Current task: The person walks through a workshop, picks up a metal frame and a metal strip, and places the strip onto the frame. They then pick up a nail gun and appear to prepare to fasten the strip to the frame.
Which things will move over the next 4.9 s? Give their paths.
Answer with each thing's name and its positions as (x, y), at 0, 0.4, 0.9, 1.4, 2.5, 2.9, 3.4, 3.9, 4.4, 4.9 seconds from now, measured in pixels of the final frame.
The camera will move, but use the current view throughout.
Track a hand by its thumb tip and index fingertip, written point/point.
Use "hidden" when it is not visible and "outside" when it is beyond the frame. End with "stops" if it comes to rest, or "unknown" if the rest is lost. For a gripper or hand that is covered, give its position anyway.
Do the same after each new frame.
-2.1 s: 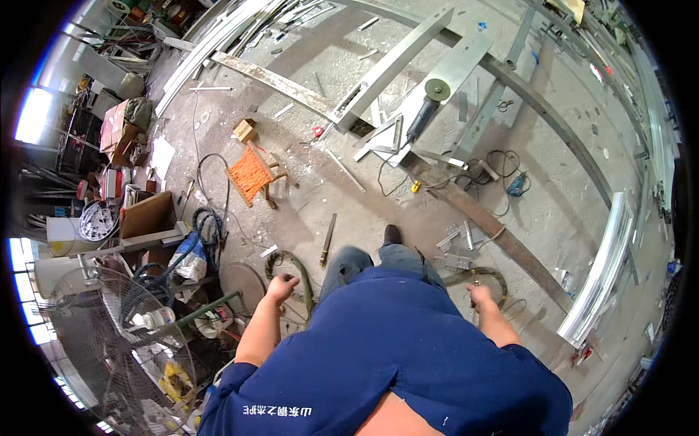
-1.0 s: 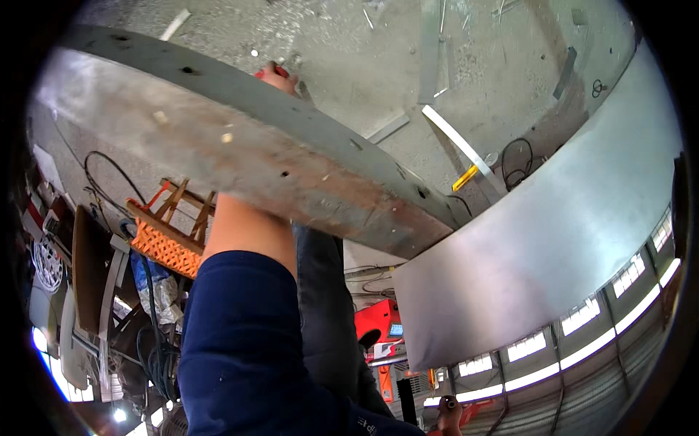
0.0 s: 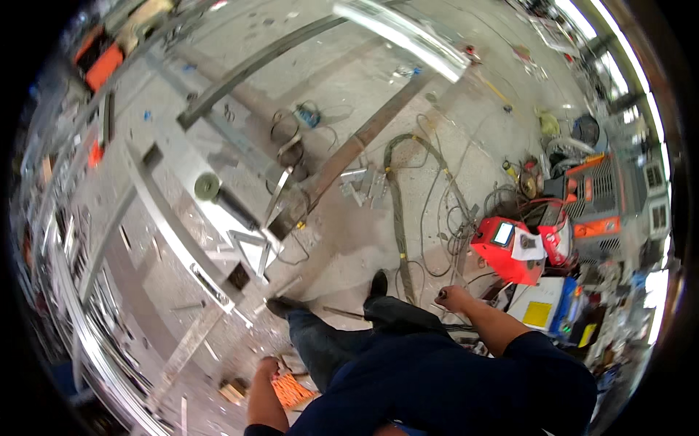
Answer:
red tape measure: hidden hidden (483, 193) (476, 116) (406, 41) (407, 41) hidden hidden hidden (427, 45)
air hose with metal coupler: (442, 294) (462, 267) (488, 197) (541, 166) (515, 141) (518, 123) (518, 111) (519, 106) (521, 115) (523, 133)
left hand: (279, 359)/(279, 364) (318, 299)/(303, 291) (484, 204)/(483, 182) (472, 127)/(470, 128) (419, 40)/(413, 41) (419, 40)/(414, 41) (419, 38)/(413, 39) (418, 40)/(412, 40) (416, 38)/(411, 38) (440, 46)/(436, 48)
right hand: (435, 302)/(441, 298) (457, 271)/(460, 272) (483, 198)/(481, 200) (534, 161)/(535, 164) (509, 135)/(510, 143) (511, 118)/(511, 126) (511, 107)/(514, 112) (512, 102)/(515, 108) (514, 110)/(516, 118) (518, 129)/(518, 134)

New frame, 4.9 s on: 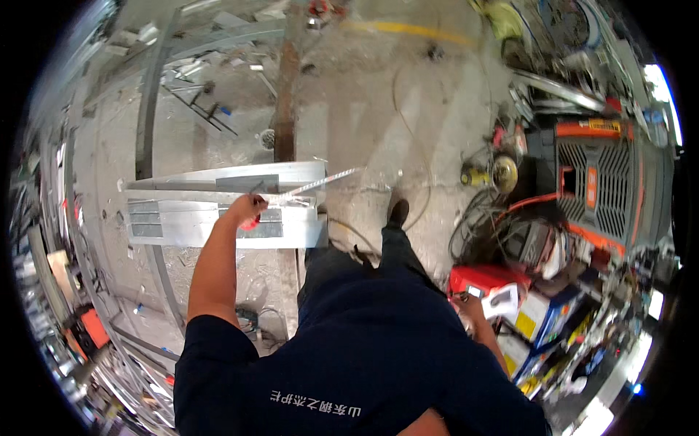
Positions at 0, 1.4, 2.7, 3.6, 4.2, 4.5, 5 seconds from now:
red tape measure: (250, 221) (314, 215) (442, 154) (396, 115) (347, 80) (322, 118) (282, 124)
air hose with metal coupler: (463, 298) hidden (220, 15) (210, 102) (222, 77) (234, 101) (241, 102)
left hand: (265, 205)/(262, 207) (304, 197)/(304, 201) (429, 165)/(434, 160) (316, 90)/(321, 87) (327, 76)/(328, 74) (305, 125)/(312, 127) (283, 115)/(282, 135)
right hand: (452, 299)/(454, 298) (487, 107)/(489, 106) (226, 16)/(231, 9) (210, 96)/(213, 98) (215, 69)/(216, 71) (240, 99)/(232, 97) (247, 103)/(241, 100)

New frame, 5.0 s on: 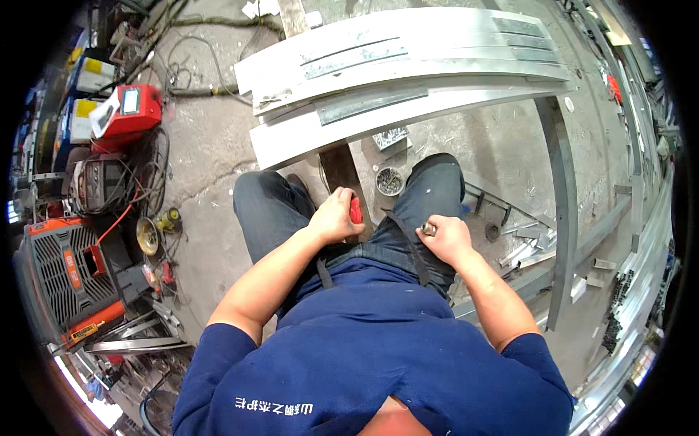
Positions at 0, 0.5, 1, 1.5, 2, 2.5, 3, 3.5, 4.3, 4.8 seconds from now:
long flat metal strip: (415, 74) (415, 74) (415, 74) (415, 74) (415, 74) (415, 74) (415, 74) (415, 74) (441, 61) (246, 0)
air hose with metal coupler: (428, 230) (421, 233) (418, 260) (407, 254) stops
left hand: (361, 225)/(353, 194) (349, 224)/(353, 185) (292, 208)/(281, 184) (240, 169)/(234, 159) (264, 114)/(263, 102) (265, 117)/(262, 113) (288, 179)/(288, 175) (278, 154)/(270, 138) (295, 130)/(285, 116) (320, 123)/(322, 98)
right hand: (420, 230)/(432, 231) (419, 243)/(424, 237) (387, 237)/(387, 225) (421, 169)/(425, 162) (425, 169)/(428, 166) (420, 166)/(424, 162) (421, 166)/(425, 162) (415, 164)/(420, 161) stops

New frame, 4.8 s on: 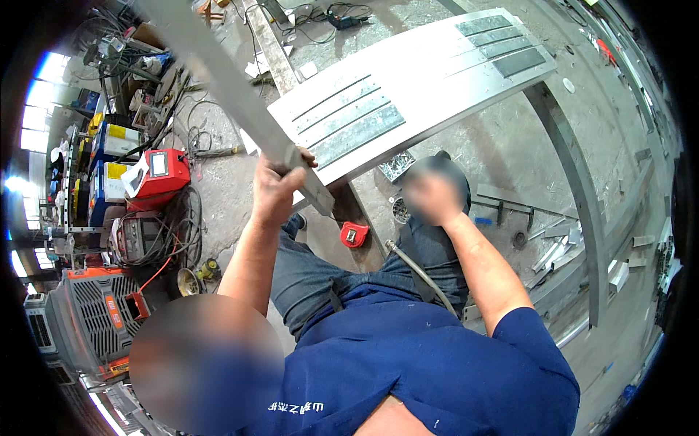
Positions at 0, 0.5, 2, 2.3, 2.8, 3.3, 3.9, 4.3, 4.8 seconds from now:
long flat metal strip: (224, 82) (159, 166) (290, 261) (255, 219) (263, 209) (263, 199) (278, 132) (296, 106) (264, 171)
square metal box of rivets: (398, 167) (398, 167) (398, 167) (398, 167) (398, 167) (398, 167) (403, 181) (406, 189) (410, 198)
left hand: (301, 170)/(299, 149) (220, 164)/(228, 161) (290, 292)/(282, 290) (270, 229)/(258, 239) (273, 211)/(252, 206) (291, 173)/(251, 155) (274, 175)/(241, 163) (272, 167)/(240, 162) (282, 165)/(247, 157)
right hand: (411, 190)/(411, 182) (411, 189)/(414, 181) (361, 216)/(356, 185) (389, 220)/(391, 193) (397, 220)/(402, 196) (396, 191)/(407, 182) (400, 171)/(406, 169) (403, 176)/(405, 177) (405, 211)/(407, 215)

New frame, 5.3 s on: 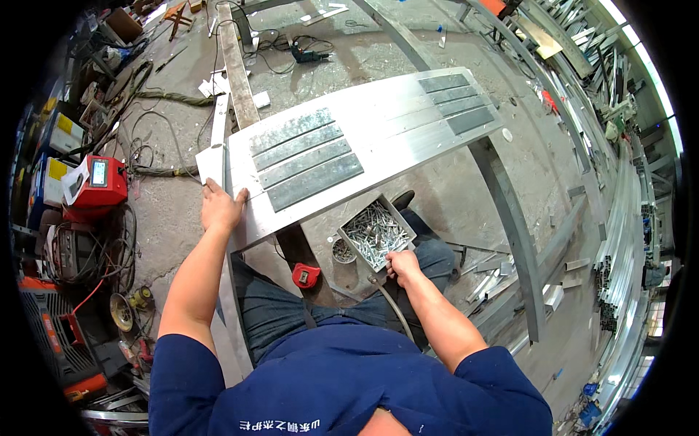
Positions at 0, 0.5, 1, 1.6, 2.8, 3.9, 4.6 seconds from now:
long flat metal strip: (224, 229) (222, 206) (222, 195) (215, 212) (206, 221) (218, 305) (218, 305)
square metal box of rivets: (376, 232) (398, 193) (410, 129) stops
left hand: (244, 192)/(205, 180) (245, 192)/(204, 181) (248, 193)/(208, 181) (227, 195)/(209, 193) (216, 227)/(206, 222) (234, 275)/(225, 275) (235, 273)/(225, 274)
right hand: (386, 254)/(386, 259) (409, 220)/(410, 227) (421, 145)/(423, 149) (370, 244)/(378, 225) (381, 209)/(383, 209) (379, 131)/(377, 118) (343, 133)/(344, 131)

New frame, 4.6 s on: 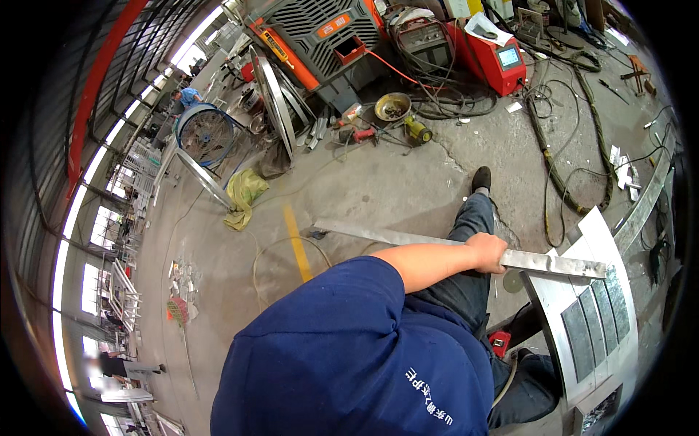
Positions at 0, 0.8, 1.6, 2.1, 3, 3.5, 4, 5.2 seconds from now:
long flat metal strip: (464, 250) (502, 255) (504, 256) (507, 255) (500, 264) (495, 265) (498, 272) (511, 313)
small galvanized steel plate: (578, 340) (578, 340) (572, 331) (575, 339) (585, 353) (567, 358) (565, 376) (560, 403)
left hand: (501, 271)/(496, 256) (493, 269)/(490, 253) (496, 266)/(489, 251) (495, 264)/(490, 249) (480, 266)/(487, 254) (476, 273)/(483, 257) (480, 277)/(488, 263) (477, 294)/(491, 282)

